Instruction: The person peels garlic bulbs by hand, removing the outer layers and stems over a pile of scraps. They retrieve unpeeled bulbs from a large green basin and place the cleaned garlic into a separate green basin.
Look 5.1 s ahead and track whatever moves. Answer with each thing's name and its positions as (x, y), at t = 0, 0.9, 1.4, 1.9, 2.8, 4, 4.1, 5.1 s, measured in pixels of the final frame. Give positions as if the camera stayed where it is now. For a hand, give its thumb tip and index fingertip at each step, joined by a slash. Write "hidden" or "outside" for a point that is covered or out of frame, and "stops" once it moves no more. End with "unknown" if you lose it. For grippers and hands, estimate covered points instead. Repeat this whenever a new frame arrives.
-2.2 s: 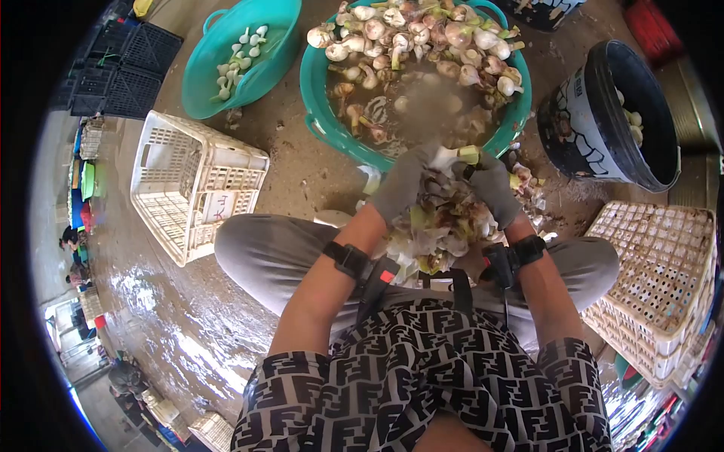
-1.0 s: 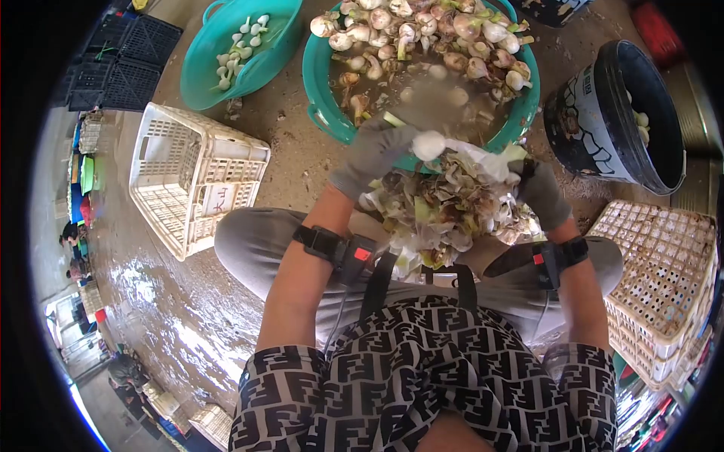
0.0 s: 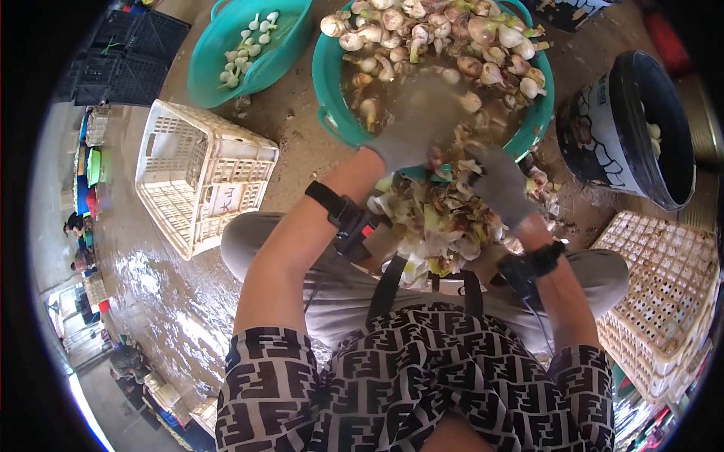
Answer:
garlic bulb: (436, 155) (458, 167) (455, 164) (457, 179) hidden hidden hidden hidden
garlic bulb: (370, 110) (370, 110) (370, 110) (370, 110) (389, 116) (454, 156) (450, 157) (450, 165)
left hand: (435, 153)/(440, 136) (447, 151)/(465, 154) (446, 146)/(445, 154) (449, 164)/(456, 155) (377, 115)/(373, 102) (445, 145)/(459, 154) (446, 147)/(457, 154) (459, 161)/(453, 163)
right hand: (472, 172)/(471, 150) (473, 172)/(472, 161) (478, 184)/(477, 173) (499, 182)/(502, 169) (499, 193)/(501, 176) (469, 170)/(473, 164) (474, 170)/(472, 168) (462, 171)/(468, 144)

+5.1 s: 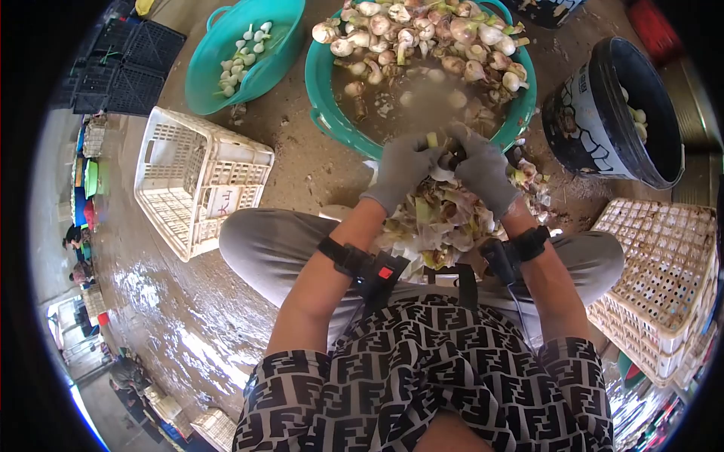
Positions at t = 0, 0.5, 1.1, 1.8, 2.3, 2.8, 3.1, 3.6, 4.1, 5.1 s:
garlic bulb: (437, 155) (443, 173) (441, 165) (327, 54) hidden hidden hidden hidden hidden hidden
garlic bulb with green stem: hidden hidden hidden hidden hidden (416, 140) (429, 148) stops
left hand: (444, 148)/(439, 151) (437, 163)/(442, 155) (434, 157)/(438, 145) (312, 71)/(323, 65) (409, 117)/(413, 95) (417, 140)/(412, 136) (435, 152)/(427, 129) (445, 168)/(428, 126) (440, 157)/(427, 129) (426, 138)/(414, 136)
right hand: (447, 157)/(451, 131) (478, 160)/(474, 136) (473, 156)/(473, 151) (459, 144)/(459, 136) (458, 160)/(448, 151) (452, 147)/(453, 135) (444, 149)/(447, 139) (451, 155)/(454, 151) (451, 154)/(451, 148) (463, 157)/(457, 156)

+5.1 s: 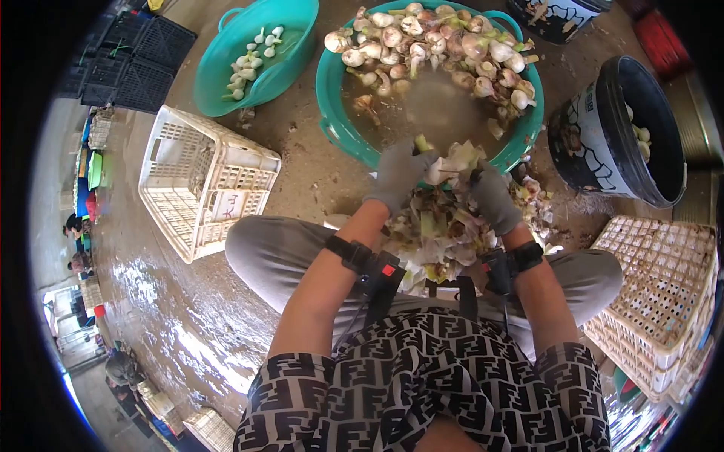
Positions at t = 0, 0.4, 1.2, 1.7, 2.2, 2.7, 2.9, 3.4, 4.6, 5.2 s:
garlic bulb with green stem: (437, 169) (456, 178) (637, 94) hidden hidden hidden hidden hidden hidden hidden
garlic bulb with green stem: hidden hidden hidden (454, 167) (452, 166) (448, 164) (447, 166) (459, 198) (447, 161) (633, 109)
left hand: (436, 155)/(423, 153) (437, 180)/(443, 163) (443, 166)/(436, 140) (459, 174)/(455, 151) (443, 147)/(454, 156) (430, 143)/(455, 163) (440, 141)/(429, 142) (455, 186)/(456, 173) (429, 155)/(435, 146) (451, 118)/(424, 107)
right hand: (470, 174)/(465, 173) (529, 157)/(524, 144) (624, 123)/(600, 90) (464, 162)/(459, 159) (473, 177)/(473, 165) (477, 183)/(475, 174) (475, 184)/(471, 173) (521, 175)/(521, 168) (470, 186)/(475, 159) (573, 139)/(565, 121)

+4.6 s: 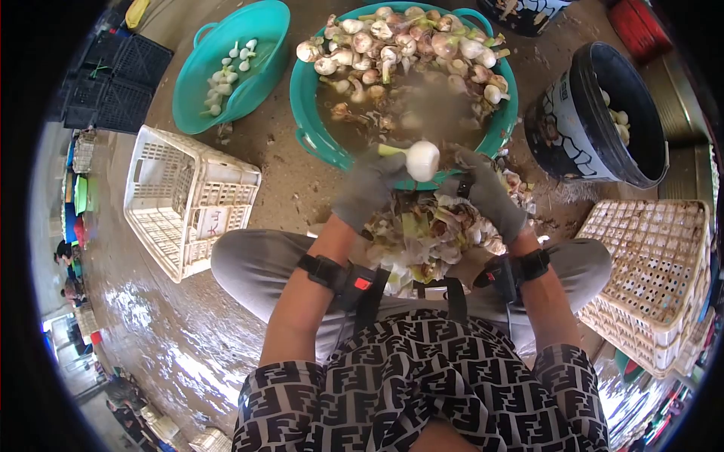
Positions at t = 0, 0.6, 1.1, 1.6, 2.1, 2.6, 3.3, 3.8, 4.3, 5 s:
garlic bulb with green stem: (421, 160) (606, 91) hidden hidden hidden hidden hidden hidden hidden hidden
garlic bulb with green stem: hidden (410, 122) (425, 166) (420, 168) (412, 165) (409, 157) (440, 173) (437, 166) (473, 166) (612, 100)
left hand: (402, 157)/(409, 147) (425, 118)/(397, 109) (435, 164)/(426, 136) (463, 189)/(454, 146) (443, 172)/(439, 152) (446, 167)/(444, 156) (431, 163)/(421, 164) (423, 171)/(425, 155) (459, 192)/(456, 184) (414, 154)/(409, 145)
right hand: (447, 184)/(449, 156) (546, 128)/(537, 110) (454, 150)/(451, 151) (464, 170)/(463, 174) (465, 176)/(465, 171) (457, 186)/(455, 178) (478, 164)/(478, 151) (472, 184)/(481, 144) (484, 161)/(480, 149) (470, 153)/(462, 144)

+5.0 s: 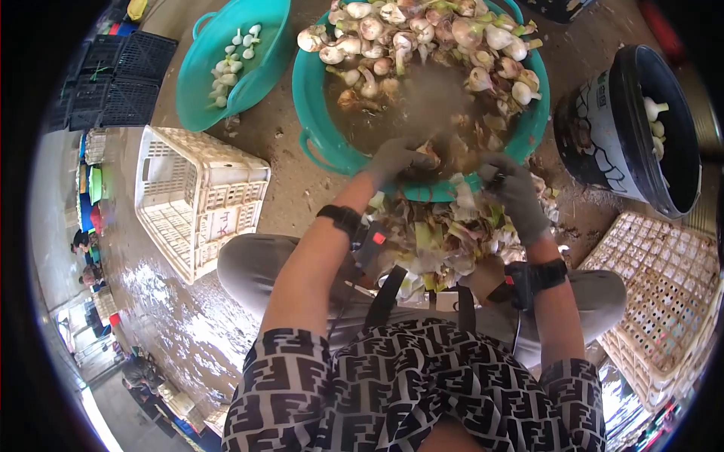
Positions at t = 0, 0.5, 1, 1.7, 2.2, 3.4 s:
garlic bulb with green stem: (427, 157) (456, 190) (435, 196) (439, 200) (410, 173) hidden
left hand: (429, 163)/(425, 148) (465, 207)/(454, 166) (422, 170)/(441, 180) (437, 182)/(422, 175) (384, 169)/(405, 151) (424, 136)/(423, 139)
right hand: (493, 172)/(484, 159) (468, 192)/(467, 185) (452, 206)/(456, 193) (454, 216)/(455, 208) (524, 224)/(538, 210) (507, 164)/(498, 156)

